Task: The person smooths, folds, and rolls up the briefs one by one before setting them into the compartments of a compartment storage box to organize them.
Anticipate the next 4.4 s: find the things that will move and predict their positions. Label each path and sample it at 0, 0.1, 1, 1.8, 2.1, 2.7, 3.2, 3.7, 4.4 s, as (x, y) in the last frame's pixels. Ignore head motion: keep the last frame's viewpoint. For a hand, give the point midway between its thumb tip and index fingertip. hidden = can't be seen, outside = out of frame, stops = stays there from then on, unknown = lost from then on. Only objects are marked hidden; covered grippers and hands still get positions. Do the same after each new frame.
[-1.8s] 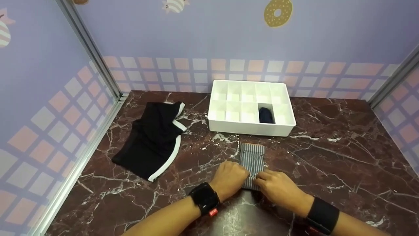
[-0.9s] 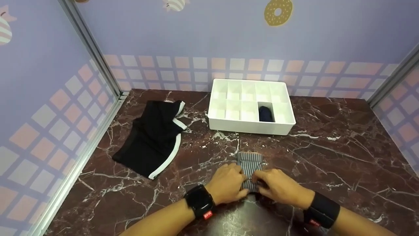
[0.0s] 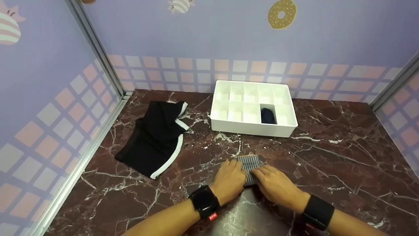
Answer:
gray striped briefs: (249, 170) (249, 170) (247, 172) (247, 166) (247, 158) (250, 105) (248, 111) (250, 109) (251, 114)
black briefs with white trim: (155, 138) (155, 138) (155, 138) (155, 138) (155, 138) (155, 138) (155, 138) (155, 138) (163, 137)
left hand: (240, 174) (239, 172) (244, 164) (241, 166) (240, 151) (234, 154) (227, 155) (189, 139) (147, 148)
right hand: (252, 173) (252, 173) (250, 167) (246, 163) (247, 156) (250, 105) (245, 111) (240, 118) (223, 129)

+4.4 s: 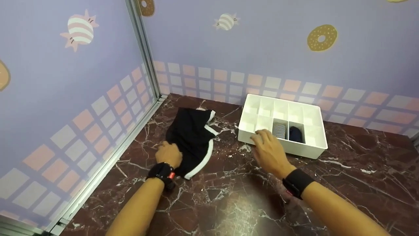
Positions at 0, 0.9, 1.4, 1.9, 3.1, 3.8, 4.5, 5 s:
black briefs with white trim: (191, 140) (236, 167) (246, 178) (250, 191) (263, 199) (265, 194) (274, 182) (271, 181)
left hand: (176, 148) (222, 181) (212, 192) (225, 221) (307, 218) (239, 169) (234, 167) (226, 170)
right hand: (250, 141) (253, 193) (274, 207) (286, 197) (241, 175) (290, 186) (310, 177) (299, 186)

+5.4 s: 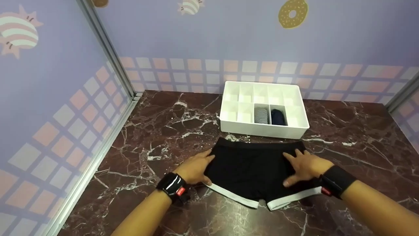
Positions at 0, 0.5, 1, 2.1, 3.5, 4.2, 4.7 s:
black briefs with white trim: (257, 170) (256, 170) (256, 170) (291, 163) (309, 170) (310, 177) (287, 183)
left hand: (210, 166) (200, 173) (206, 168) (321, 169) (333, 200) (285, 185) (252, 186)
right hand: (280, 164) (218, 136) unknown

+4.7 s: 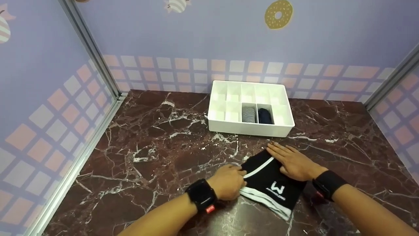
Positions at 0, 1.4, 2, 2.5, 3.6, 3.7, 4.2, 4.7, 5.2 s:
black briefs with white trim: (274, 180) (238, 174) (237, 176) (238, 180) (240, 186) (240, 184) (240, 178) (235, 167) (235, 164)
left hand: (240, 184) (220, 172) (217, 172) (219, 179) (215, 202) (217, 196) (214, 164) (211, 148) (216, 149)
right hand: (271, 156) (253, 173) (255, 179) (257, 183) (266, 204) (265, 196) (260, 165) (255, 155) (254, 151)

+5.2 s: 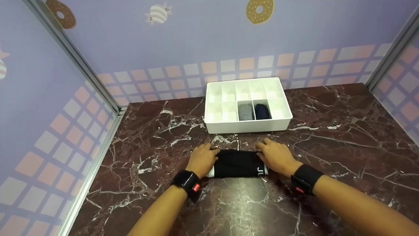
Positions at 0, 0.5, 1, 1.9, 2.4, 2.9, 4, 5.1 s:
left hand: (217, 151) (214, 163) (230, 180) (231, 191) (232, 188) (232, 176) (232, 167) (231, 163)
right hand: (255, 149) (252, 161) (249, 154) (250, 190) (249, 183) (246, 175) (243, 166) (245, 163)

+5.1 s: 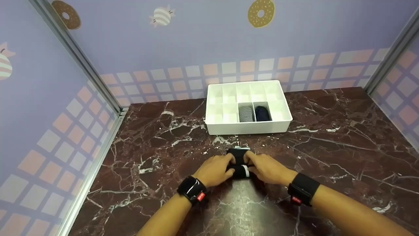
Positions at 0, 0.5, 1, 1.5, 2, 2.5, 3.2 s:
black briefs with white trim: (239, 164) (240, 162) (241, 164) (235, 170) (237, 164) (229, 158) (227, 105)
left hand: (232, 164) (232, 158) (231, 163) (230, 164) (228, 164) (223, 156) (212, 157)
right hand: (245, 164) (245, 166) (247, 161) (239, 164) (237, 157) (230, 156) (229, 104)

